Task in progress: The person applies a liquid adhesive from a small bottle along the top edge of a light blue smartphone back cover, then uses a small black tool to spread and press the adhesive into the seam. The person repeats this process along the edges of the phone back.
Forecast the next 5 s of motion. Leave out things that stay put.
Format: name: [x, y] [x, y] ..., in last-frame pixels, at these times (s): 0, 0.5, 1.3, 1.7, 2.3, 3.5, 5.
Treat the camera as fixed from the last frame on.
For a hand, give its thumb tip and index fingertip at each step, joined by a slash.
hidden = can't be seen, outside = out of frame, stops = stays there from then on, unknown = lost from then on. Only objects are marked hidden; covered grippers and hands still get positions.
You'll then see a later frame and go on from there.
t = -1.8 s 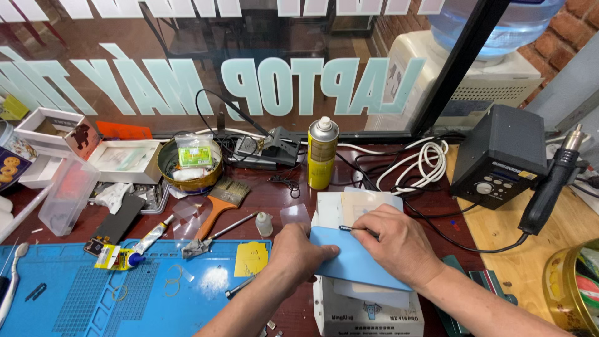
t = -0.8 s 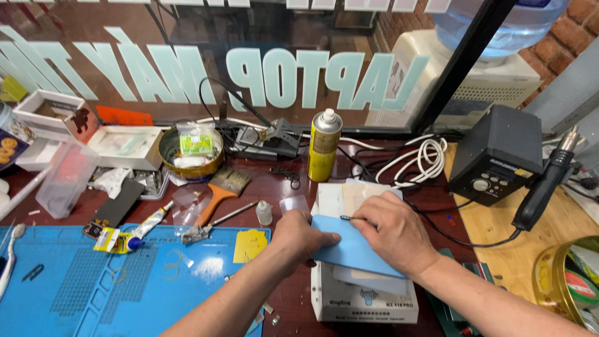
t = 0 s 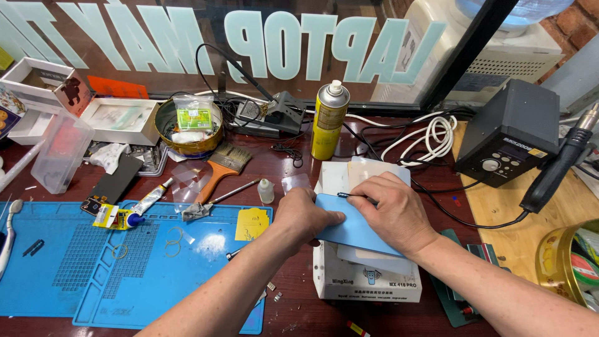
light blue smartphone: [360, 225] [365, 227] [367, 227] [366, 226] [367, 226] [370, 219] [338, 155]
small black razor blade: [346, 195] [335, 191] [335, 189] [337, 192] [333, 189] [441, 235] [426, 253]
left hand: [345, 218]/[320, 210] [344, 218]/[317, 207] [344, 219]/[318, 209] [344, 218]/[320, 209] [344, 218]/[317, 208] [336, 198]/[336, 204] [332, 135]/[353, 170]
right hand: [352, 201]/[356, 200] [340, 198]/[344, 195] [338, 197]/[344, 194] [370, 189]/[347, 167] [342, 193]/[335, 184] [452, 241]/[440, 225] [434, 264]/[431, 249]

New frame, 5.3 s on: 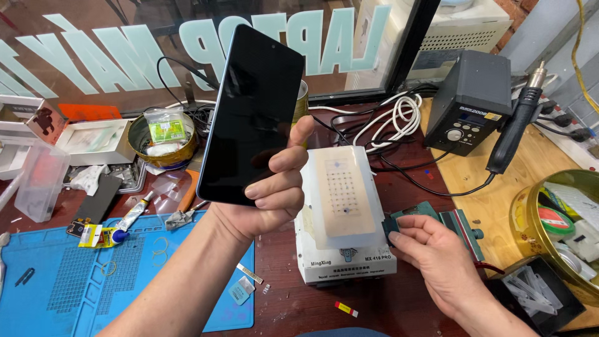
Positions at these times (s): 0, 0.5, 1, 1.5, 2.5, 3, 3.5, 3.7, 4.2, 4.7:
light blue smartphone: [251, 114] [305, 182] [319, 242] [324, 246] [329, 241] [328, 244] [331, 241] [330, 239] [333, 216] [321, 198]
small black razor blade: [390, 226] [408, 223] [369, 180] [354, 193] [352, 194] [350, 197] [345, 193] [346, 195] [346, 171] [333, 154]
left hand: [259, 121]/[308, 122] [288, 171]/[311, 178] [318, 226]/[311, 232] [317, 234]/[302, 221] [344, 271]/[301, 197] [342, 274]/[301, 201] [344, 272]/[303, 200] [337, 264]/[300, 199] [347, 235]/[307, 191] [333, 217]/[295, 174]
right hand: [396, 233]/[392, 224] [409, 231]/[412, 218] [369, 190]/[368, 182] [355, 198]/[356, 188] [354, 199]/[354, 189] [353, 202]/[352, 194] [347, 199]/[346, 184] [346, 204]/[350, 177] [374, 225]/[382, 216] [378, 227]/[381, 229]

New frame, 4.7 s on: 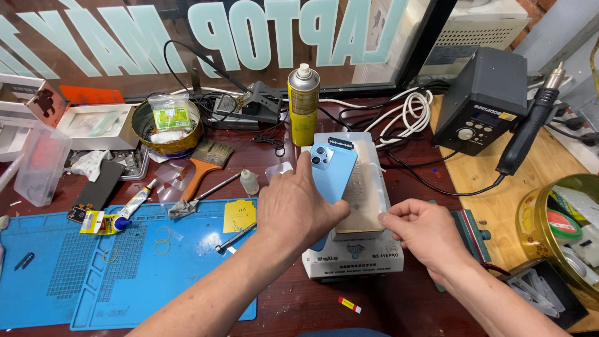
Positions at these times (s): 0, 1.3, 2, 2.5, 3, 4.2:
light blue smartphone: [327, 187] [347, 197] [355, 197] [350, 198] [351, 198] [344, 202]
small black razor blade: [341, 143] [371, 154] stops
small translucent dropper bottle: [249, 183] [247, 172] [407, 178] [399, 175] [402, 175] [234, 181]
left hand: [338, 207]/[301, 162] [256, 177]/[244, 168] [364, 228]/[339, 172] [355, 243]/[343, 208] [357, 242]/[343, 203] [235, 182]/[226, 170]
right hand: [382, 219]/[385, 222] [432, 182]/[424, 187] [393, 190]/[402, 171] [388, 182]/[403, 173] [393, 184]/[407, 177] [371, 197]/[372, 188]

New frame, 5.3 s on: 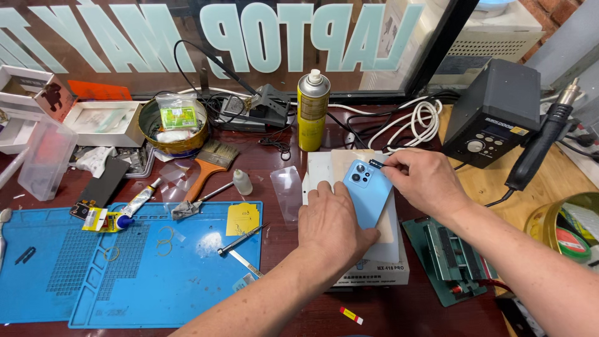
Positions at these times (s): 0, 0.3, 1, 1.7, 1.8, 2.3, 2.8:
small black razor blade: [378, 164] [377, 163] [368, 159] [368, 156] [367, 156] [367, 157] [374, 164]
right hand: [386, 170]/[388, 164] [386, 169]/[388, 166] [375, 165]/[376, 159] [372, 162]/[376, 164] [373, 163]/[377, 163] [373, 162]/[376, 159] [381, 169]/[386, 168]

